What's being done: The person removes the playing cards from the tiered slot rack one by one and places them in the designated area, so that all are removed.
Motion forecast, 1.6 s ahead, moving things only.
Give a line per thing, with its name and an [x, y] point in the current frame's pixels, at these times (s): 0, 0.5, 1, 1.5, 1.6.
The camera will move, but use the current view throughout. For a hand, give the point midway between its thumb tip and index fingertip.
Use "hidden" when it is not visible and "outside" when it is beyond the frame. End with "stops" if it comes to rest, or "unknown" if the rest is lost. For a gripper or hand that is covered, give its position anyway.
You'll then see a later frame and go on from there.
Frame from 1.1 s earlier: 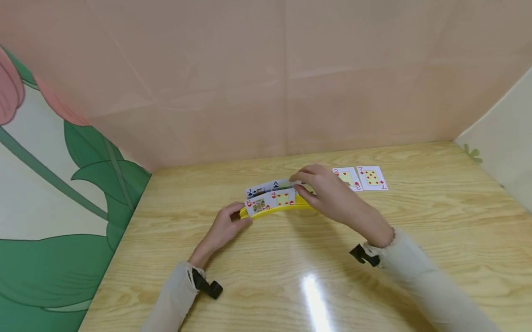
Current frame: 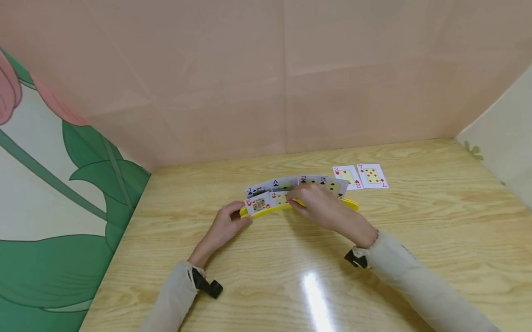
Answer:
four of hearts playing card: [283, 199] [284, 198] [285, 192] [288, 189] [290, 188]
right hand: [297, 203] [299, 202] [302, 201] [305, 195] [309, 192]

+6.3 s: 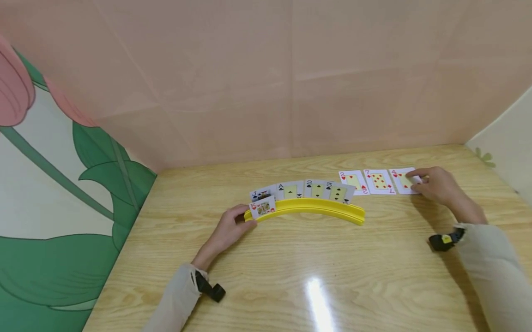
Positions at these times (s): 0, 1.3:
right hand: [420, 181] [404, 163]

